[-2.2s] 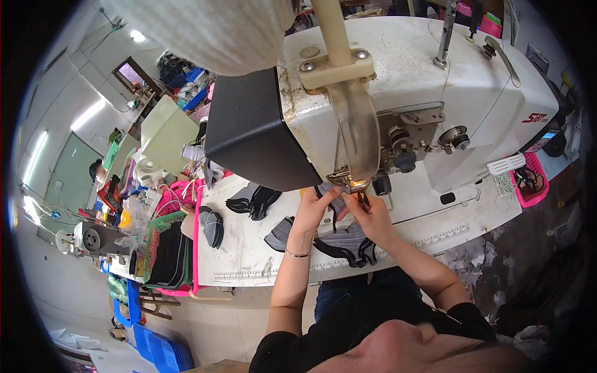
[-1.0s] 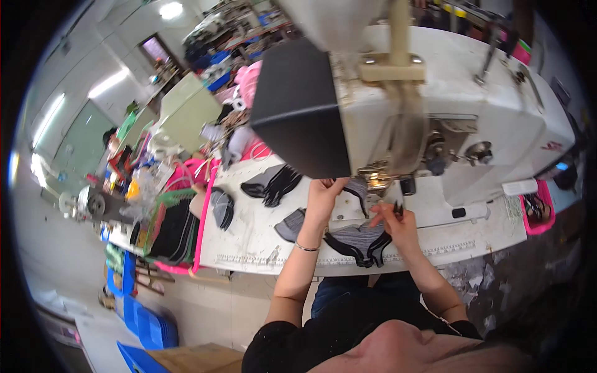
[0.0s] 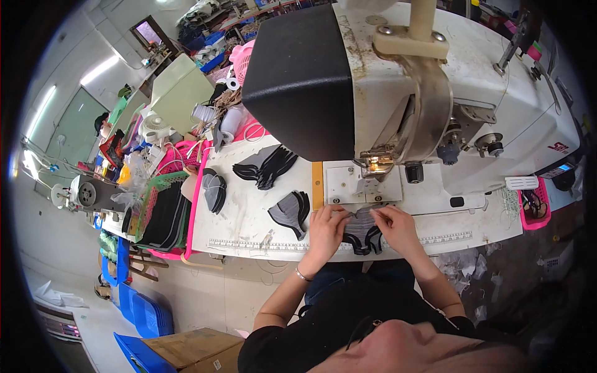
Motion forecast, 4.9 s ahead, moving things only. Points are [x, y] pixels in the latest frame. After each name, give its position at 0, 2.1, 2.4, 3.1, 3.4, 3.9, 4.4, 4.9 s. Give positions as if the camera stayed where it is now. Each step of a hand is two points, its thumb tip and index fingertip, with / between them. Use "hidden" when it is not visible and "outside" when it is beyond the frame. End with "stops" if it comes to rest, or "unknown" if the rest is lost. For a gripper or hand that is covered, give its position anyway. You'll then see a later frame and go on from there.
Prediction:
black thread snips: hidden [385, 185] [385, 184] [390, 198] [401, 203] [398, 205] [387, 222] [402, 230]
gray fabric piece with black trim: [360, 224] [354, 180] [354, 181] [352, 171] [301, 191] [286, 210] stops
left hand: [351, 224]/[347, 214] [351, 169]/[353, 154] [349, 165]/[352, 157] [332, 152]/[333, 148] [289, 187]/[281, 176] [345, 226]/[335, 212] [353, 229]/[346, 220] [358, 226]/[353, 215]
right hand: [375, 214]/[376, 211] [365, 182]/[360, 194] [365, 178]/[358, 191] [371, 193]/[362, 196] [381, 198]/[373, 202] [381, 201]/[373, 203] [375, 218]/[377, 212] [377, 229]/[377, 226]

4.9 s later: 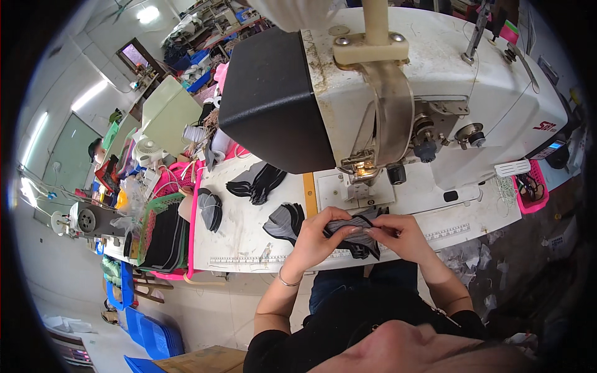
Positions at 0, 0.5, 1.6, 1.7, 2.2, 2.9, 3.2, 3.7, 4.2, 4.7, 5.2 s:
black thread snips: [396, 230] [385, 219] [368, 187] [368, 188] [370, 187] [384, 196] [397, 199] [387, 207] [382, 216] [377, 226] [374, 216]
gray fabric piece with black trim: [351, 227] [346, 212] [341, 189] [340, 189] [342, 189] [340, 179] [290, 208] [280, 224] stops
gray fabric piece with black trim: hidden [351, 232] [351, 232] [351, 232] [351, 232] [351, 232] [351, 232] [351, 232] [347, 223] [342, 223] [341, 215]
left hand: [351, 232]/[346, 221] [352, 210]/[350, 208] [337, 173]/[340, 168] [337, 173]/[341, 168] [336, 169]/[338, 166] [323, 161]/[317, 149] [279, 207]/[271, 197] [344, 237]/[330, 221] [351, 238]/[340, 224] [346, 223]/[340, 211] [346, 211]/[344, 210]
right hand: [371, 233]/[370, 229] [366, 217]/[364, 216] [353, 186]/[348, 199] [352, 186]/[349, 199] [353, 184]/[348, 198] [366, 191]/[356, 198] [379, 194]/[370, 201] [373, 203]/[364, 209] [358, 224]/[363, 220] [358, 228]/[358, 224] [357, 218]/[357, 218]

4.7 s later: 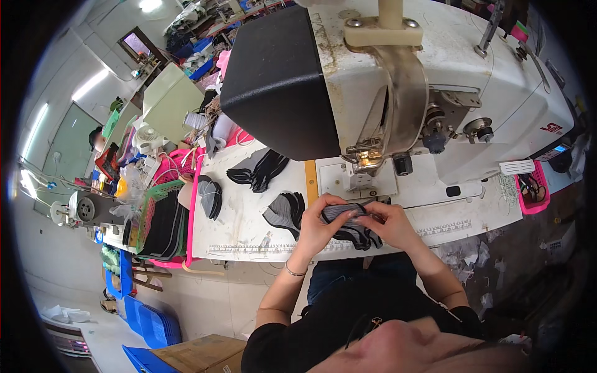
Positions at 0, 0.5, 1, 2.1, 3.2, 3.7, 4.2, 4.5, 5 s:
black thread snips: [379, 217] [376, 207] [375, 177] [370, 180] [398, 195] [392, 202] [390, 209] [389, 213] [386, 221]
gray fabric piece with black trim: [343, 214] [343, 206] [345, 177] [344, 178] [292, 191] [279, 212] stops
left hand: [348, 214]/[341, 201] [348, 201]/[346, 200] [345, 163]/[345, 160] [341, 161]/[341, 150] [283, 194]/[275, 182] [341, 227]/[330, 209] [345, 227]/[339, 209] [344, 224]/[341, 213] [352, 222]/[344, 208]
right hand: [359, 219]/[359, 215] [358, 209]/[359, 209] [357, 179]/[354, 193] [354, 178]/[348, 190] [381, 191]/[370, 196] [376, 197]/[367, 202] [369, 214]/[369, 211] [371, 215]/[373, 210] [368, 225]/[369, 221]

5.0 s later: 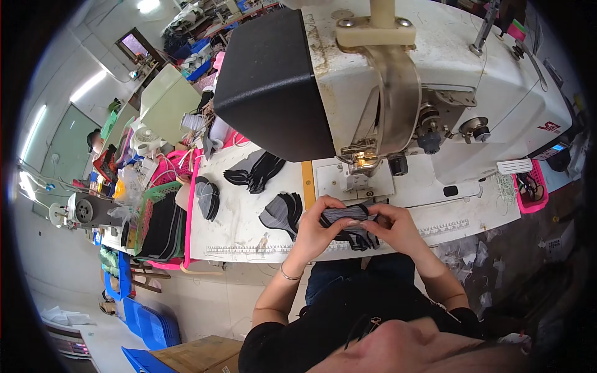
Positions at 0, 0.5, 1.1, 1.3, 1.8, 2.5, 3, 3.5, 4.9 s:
black thread snips: [383, 221] [383, 206] [373, 175] [372, 176] [372, 180] [387, 184] [395, 190] [394, 193] [386, 211]
gray fabric piece with black trim: [345, 215] [343, 202] [340, 178] [340, 177] [341, 179] [341, 169] [337, 194] [277, 214] [277, 214]
gray fabric piece with black trim: hidden [352, 224] [352, 224] [352, 224] [352, 224] [352, 224] [352, 224] [352, 224] [345, 209]
left hand: [349, 222]/[341, 208] [349, 199]/[349, 195] [341, 164]/[342, 162] [340, 164]/[341, 158] [341, 163]/[342, 156] [318, 146]/[316, 137] [319, 189]/[317, 178] [328, 222]/[318, 207] [350, 204]/[347, 198]
right hand: [365, 225]/[366, 221] [361, 205]/[361, 208] [354, 176]/[350, 190] [353, 175]/[349, 189] [354, 179]/[350, 191] [367, 181]/[358, 185] [374, 186]/[366, 191] [375, 190]/[368, 194] [364, 209]/[363, 209]

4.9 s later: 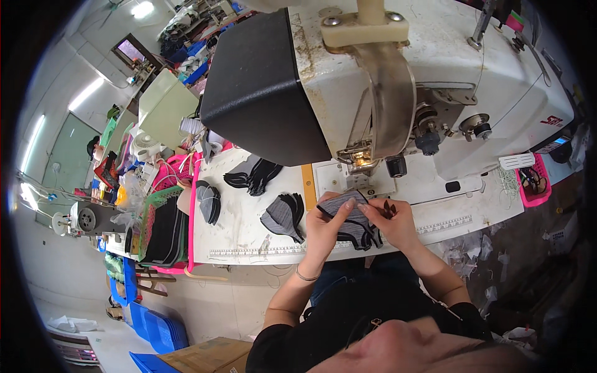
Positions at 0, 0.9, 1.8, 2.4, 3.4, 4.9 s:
black thread snips: [387, 210] [370, 175] [370, 176] [387, 188] hidden [374, 175]
gray fabric piece with black trim: [345, 209] [339, 180] [342, 173] [338, 172] [278, 215] [278, 215]
gray fabric piece with black trim: [356, 233] [356, 233] [356, 233] [356, 233] [356, 221] [339, 177]
left hand: [350, 204]/[347, 198] [338, 164]/[340, 157] [337, 156]/[338, 154] [324, 162]/[316, 152] [343, 224]/[338, 214] [339, 164]/[341, 156]
right hand: [364, 209]/[363, 208] [352, 176]/[348, 190] [352, 175]/[345, 187] [368, 186]/[359, 189] [370, 207]/[368, 205] [353, 177]/[350, 189]

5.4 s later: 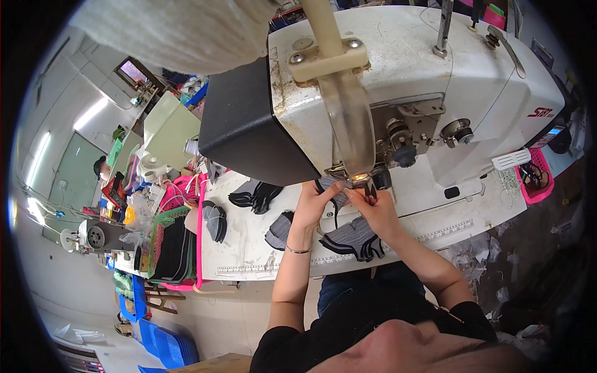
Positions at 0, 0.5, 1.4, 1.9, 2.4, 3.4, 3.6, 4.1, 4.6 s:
black thread snips: [370, 193] [373, 193] [396, 203] [393, 217] [389, 233] [371, 188] stops
gray fabric piece with black trim: [335, 193] [340, 187] [280, 232] stops
gray fabric piece with black trim: [353, 236] [353, 236] [353, 236] [357, 230] [347, 233] [337, 192] [337, 193] [336, 194] [339, 188]
left hand: [340, 184]/[341, 179] [331, 173]/[332, 168] [269, 238]/[256, 233] [350, 236]/[340, 224] [354, 236]/[345, 224] [337, 180]/[341, 178] [336, 180]/[340, 179] [339, 183]/[342, 185] [332, 175]/[333, 173]
right hand: [350, 193]/[348, 204] [355, 191]/[346, 195] [378, 201]/[371, 205] [374, 221]/[374, 221] [368, 236]/[368, 232] [351, 191]/[350, 204] [350, 190]/[348, 202] [350, 193]/[349, 205] [353, 191]/[347, 196]

